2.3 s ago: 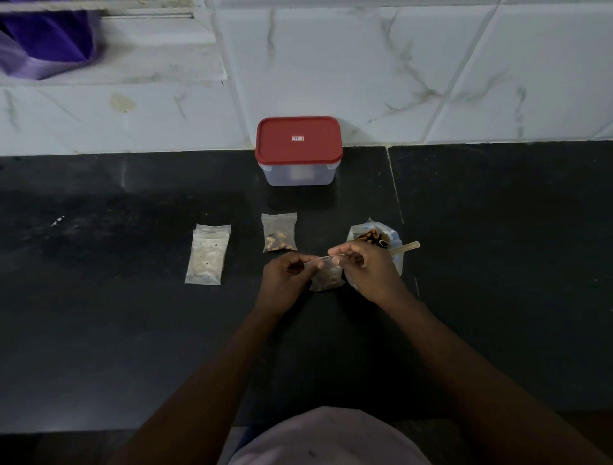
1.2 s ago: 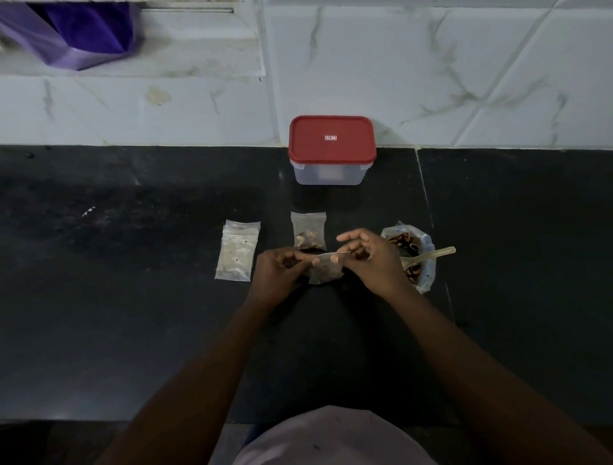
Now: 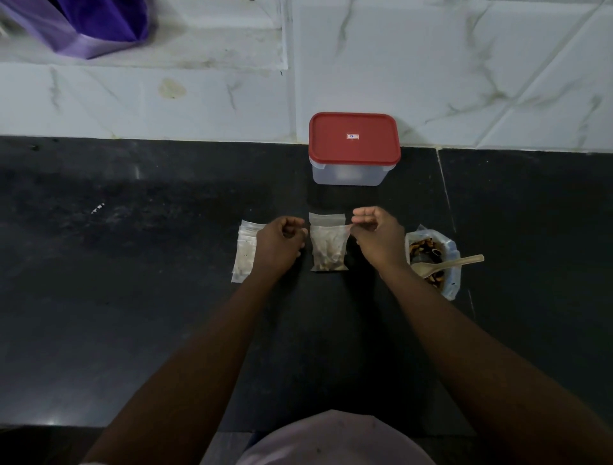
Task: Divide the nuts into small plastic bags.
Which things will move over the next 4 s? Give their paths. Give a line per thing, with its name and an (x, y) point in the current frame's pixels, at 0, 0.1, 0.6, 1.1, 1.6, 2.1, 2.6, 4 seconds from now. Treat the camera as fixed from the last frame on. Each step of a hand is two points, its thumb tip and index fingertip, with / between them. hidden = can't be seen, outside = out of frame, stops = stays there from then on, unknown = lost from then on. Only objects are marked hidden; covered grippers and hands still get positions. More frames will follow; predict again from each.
small clear zip bag: (246, 252) (246, 252) (259, 248) (259, 248) (308, 243) (350, 258) (372, 267) (384, 265)
small wooden spoon: (447, 265) (447, 265) (447, 265) (447, 265) (447, 265) (447, 265) (447, 265) (415, 269)
left hand: (302, 231)/(302, 224) (295, 232)/(295, 227) (274, 261)/(235, 242) (272, 261)/(234, 239) (311, 268)/(299, 219) (374, 287)/(365, 233) (403, 286)/(395, 249) (423, 278)/(407, 254)
right hand: (353, 227)/(355, 214) (349, 226)/(350, 214) (279, 257)/(278, 248) (271, 254)/(271, 248) (328, 244)/(325, 238) (367, 258)/(366, 249) (380, 265)/(385, 251) (431, 254)/(438, 247)

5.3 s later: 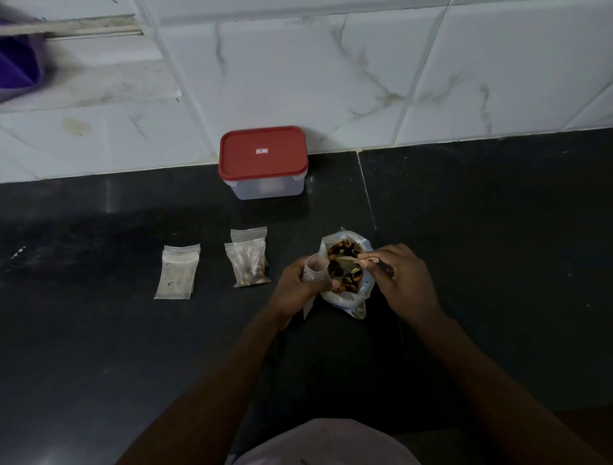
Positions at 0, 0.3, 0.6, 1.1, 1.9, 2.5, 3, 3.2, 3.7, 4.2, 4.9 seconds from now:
small clear zip bag: (314, 276) (313, 276) (312, 276) (312, 277) (306, 280) (309, 283) (307, 278) (310, 276) (311, 279) (303, 281) (310, 286)
small wooden spoon: (360, 262) (357, 255) (360, 262) (358, 259) (375, 252) (366, 258) (368, 259) (369, 254) (341, 259) (326, 279) (358, 251)
left hand: (334, 286)/(327, 267) (332, 287)/(326, 268) (329, 286)/(327, 267) (331, 284)/(329, 263) (326, 287)/(325, 265) (329, 286)/(329, 266) (327, 290)/(322, 267) (329, 290)/(314, 261) (328, 287)/(318, 267) (324, 287)/(312, 275) (324, 299)/(313, 280)
right hand: (367, 262)/(361, 255) (364, 263)/(360, 252) (369, 266)/(363, 257) (371, 258)/(367, 259) (394, 243)/(387, 244) (384, 248)/(375, 249) (388, 250)/(377, 254) (390, 245)/(378, 247) (354, 245)/(346, 249) (331, 285)/(322, 272) (354, 242)/(353, 243)

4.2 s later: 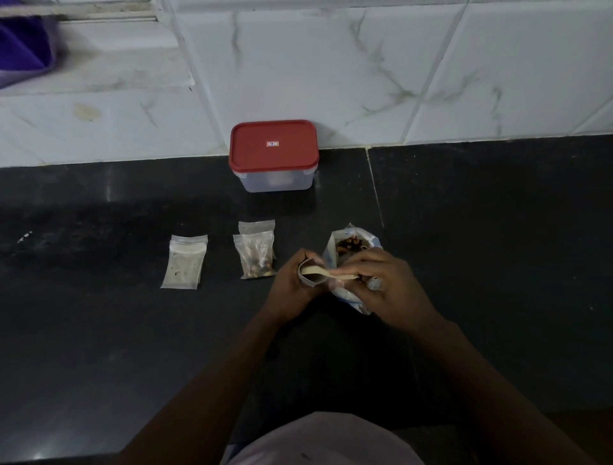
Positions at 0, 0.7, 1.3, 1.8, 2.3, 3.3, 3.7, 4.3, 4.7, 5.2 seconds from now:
small clear zip bag: (311, 275) (317, 280) (322, 283) (321, 280) (318, 271) (314, 270) (313, 273) (320, 278) (321, 277) (317, 272)
small wooden spoon: (333, 274) (365, 248) (375, 255) (377, 255) (368, 238) (331, 269) (381, 244) (367, 256) (369, 255) (376, 248)
left hand: (332, 282)/(320, 270) (332, 293)/(320, 275) (338, 294)/(327, 280) (339, 294)/(328, 276) (334, 284)/(324, 265) (337, 275)/(321, 265) (336, 282)/(321, 268) (339, 289)/(325, 271) (341, 289)/(327, 270) (336, 285)/(322, 266)
right hand: (342, 279)/(333, 265) (364, 238)/(363, 239) (386, 239)/(377, 245) (395, 244)/(384, 248) (389, 223)/(377, 227) (338, 272)/(330, 264) (395, 236)/(389, 231) (377, 243)/(373, 250) (384, 247)/(375, 251) (396, 242)/(387, 239)

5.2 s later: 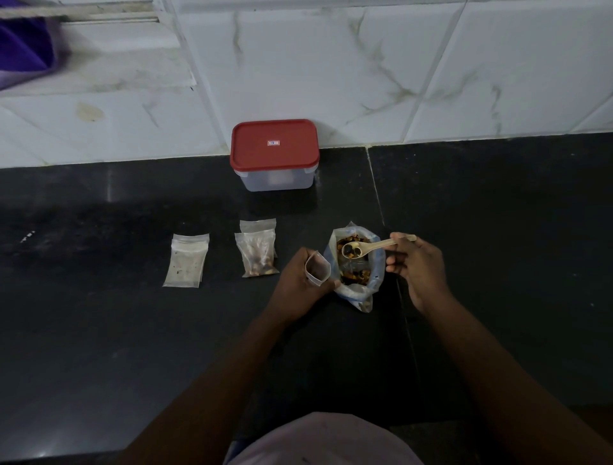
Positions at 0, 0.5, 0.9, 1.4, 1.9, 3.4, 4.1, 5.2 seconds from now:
small clear zip bag: (318, 269) (322, 270) (319, 267) (315, 266) (303, 264) (242, 284) (233, 286) (242, 269)
small wooden spoon: (377, 245) (348, 252) (355, 249) (374, 261) (379, 259) stops
left hand: (337, 282)/(323, 264) (339, 279)/(327, 263) (339, 277)/(324, 261) (331, 292)/(317, 262) (327, 281)/(304, 255) (252, 268)/(260, 271) (233, 270)/(243, 275) (236, 250)/(239, 248)
right hand: (396, 239)/(388, 237) (362, 240)/(355, 240) (376, 247)/(367, 241) (379, 260)/(383, 251) (314, 279)/(320, 265) (269, 267)/(264, 267) (263, 274)/(259, 271) (267, 248)/(271, 244)

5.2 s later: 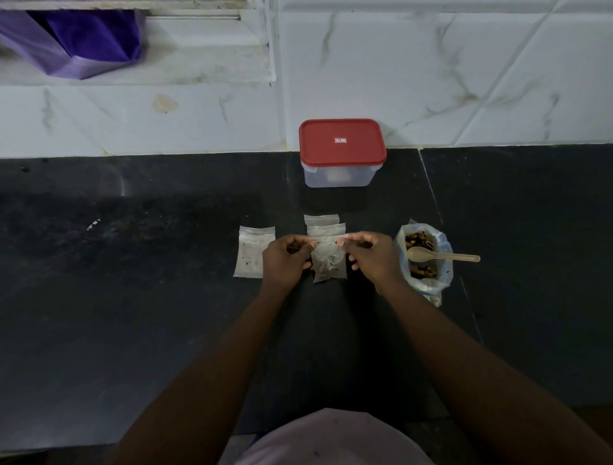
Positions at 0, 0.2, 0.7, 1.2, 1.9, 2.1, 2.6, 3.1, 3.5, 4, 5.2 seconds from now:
small clear zip bag: (253, 252) (253, 252) (253, 252) (257, 251) (278, 245) (291, 248) (334, 260) (371, 269) (385, 263) (393, 258) (402, 248)
left hand: (311, 242)/(314, 241) (312, 242)/(313, 240) (288, 244)/(286, 237) (252, 264)/(239, 248) (275, 244)/(263, 234) (307, 251)/(285, 231) (352, 278)/(335, 235) (381, 281)/(375, 250) (402, 273)/(386, 250) (417, 264)/(405, 249) (422, 257)/(409, 239)
right hand: (342, 241)/(343, 238) (346, 243)/(344, 236) (341, 235)/(339, 226) (269, 261)/(272, 251) (288, 247)/(296, 227) (304, 268)/(299, 250) (341, 261)/(348, 253) (377, 263)/(377, 266) (414, 237)/(401, 261) (465, 240)/(469, 229) (454, 260)/(468, 258)

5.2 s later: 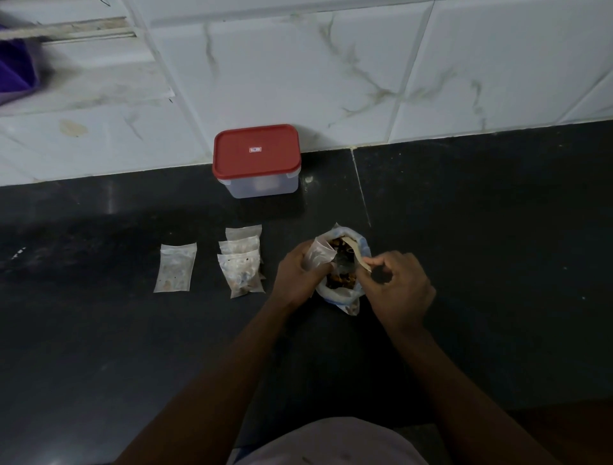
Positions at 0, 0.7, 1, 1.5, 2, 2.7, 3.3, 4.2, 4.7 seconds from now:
small clear zip bag: (319, 256) (311, 256) (310, 257) (310, 256) (305, 259) (302, 270) stops
small wooden spoon: (358, 255) (351, 259) (343, 250) (347, 250) (355, 247) (354, 260) (355, 255) (359, 253) (344, 244)
left hand: (332, 266)/(324, 246) (328, 265)/(318, 248) (325, 268)/(317, 247) (323, 267)/(318, 247) (323, 267)/(310, 244) (313, 276)/(314, 258) (313, 273)/(317, 255) (312, 277)/(309, 259) (317, 280)/(306, 255)
right hand: (360, 268)/(372, 265) (354, 268)/(361, 263) (343, 261)/(350, 253) (350, 259)/(356, 254) (357, 253)/(363, 249) (355, 257)/(366, 264) (361, 249)/(363, 251) (373, 246)/(371, 249) (360, 232)/(357, 235)

